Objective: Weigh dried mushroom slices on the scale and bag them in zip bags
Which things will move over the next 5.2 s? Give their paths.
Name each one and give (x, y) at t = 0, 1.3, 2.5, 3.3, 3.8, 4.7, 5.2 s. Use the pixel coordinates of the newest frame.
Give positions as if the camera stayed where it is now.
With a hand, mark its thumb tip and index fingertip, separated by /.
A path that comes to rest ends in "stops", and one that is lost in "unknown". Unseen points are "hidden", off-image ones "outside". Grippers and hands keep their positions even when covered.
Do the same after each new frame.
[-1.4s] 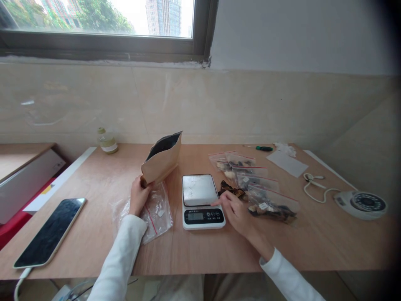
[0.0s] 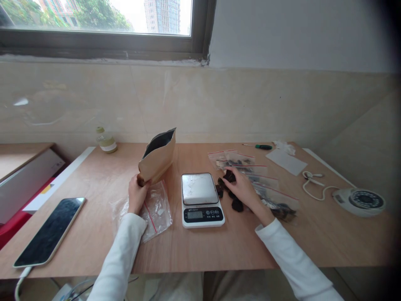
bunch of dried mushroom slices: (230, 189) (226, 194) (201, 186) (200, 184) (193, 187) (198, 186) (198, 190)
right hand: (224, 179)/(223, 169) (224, 188)/(217, 184) (220, 196)/(215, 187) (203, 178)/(198, 173) (188, 199)/(178, 188) (228, 190)/(229, 192) (202, 188)/(200, 186)

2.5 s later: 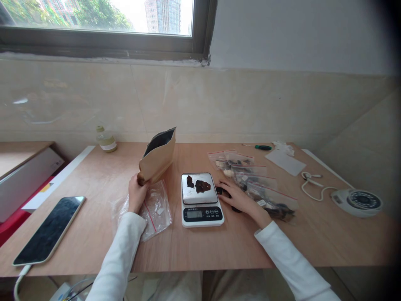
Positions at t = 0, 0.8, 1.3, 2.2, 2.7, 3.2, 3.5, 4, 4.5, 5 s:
bunch of dried mushroom slices: (200, 186) (199, 184) (193, 187) (198, 186) stops
right hand: (220, 195)/(215, 186) (203, 178)/(197, 173) (187, 198)/(177, 187) (228, 190)/(229, 192) (202, 187)/(200, 186) (212, 177)/(210, 174) (208, 177)/(205, 177) (209, 198)/(202, 192) (210, 191)/(210, 191) (210, 192)/(209, 193)

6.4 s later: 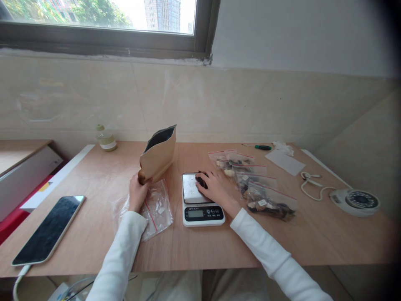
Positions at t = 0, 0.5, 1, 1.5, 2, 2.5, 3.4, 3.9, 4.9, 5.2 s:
bunch of dried mushroom slices: (202, 181) (229, 187) (230, 189) (230, 189) (230, 195) (229, 188) stops
dark dried mushroom slice: hidden hidden hidden hidden hidden (240, 205) (217, 182) (202, 187) stops
right hand: (197, 183)/(195, 177) (226, 187)/(224, 184) (213, 207)/(209, 213) (232, 202)/(221, 194) (233, 206)/(231, 196) (240, 211)/(235, 205) (214, 180)/(208, 179) (207, 188)/(199, 185) (231, 212)/(231, 207) (233, 210)/(232, 209)

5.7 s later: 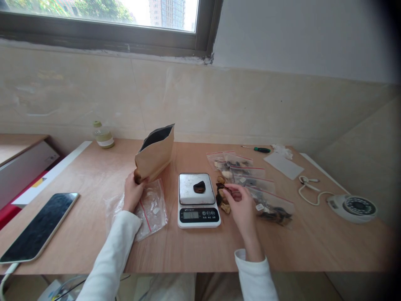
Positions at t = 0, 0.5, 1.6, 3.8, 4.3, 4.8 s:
brown kraft paper pouch: (155, 155) (155, 155) (154, 154) (144, 152) stops
tan dried mushroom slice: (231, 192) (208, 191) (207, 187) hidden hidden hidden
smartphone in white case: (40, 227) (40, 227) (40, 227) (40, 227) (42, 223) (49, 229)
left hand: (147, 178)/(143, 172) (147, 178)/(143, 173) (148, 177)/(143, 173) (67, 207)/(19, 212) (69, 214)/(41, 218) (72, 220)/(44, 217)
right hand: (226, 188)/(226, 187) (227, 202)/(226, 200) (209, 191)/(206, 192) (143, 249)/(133, 237) (156, 257)/(149, 234) (131, 282)/(119, 267)

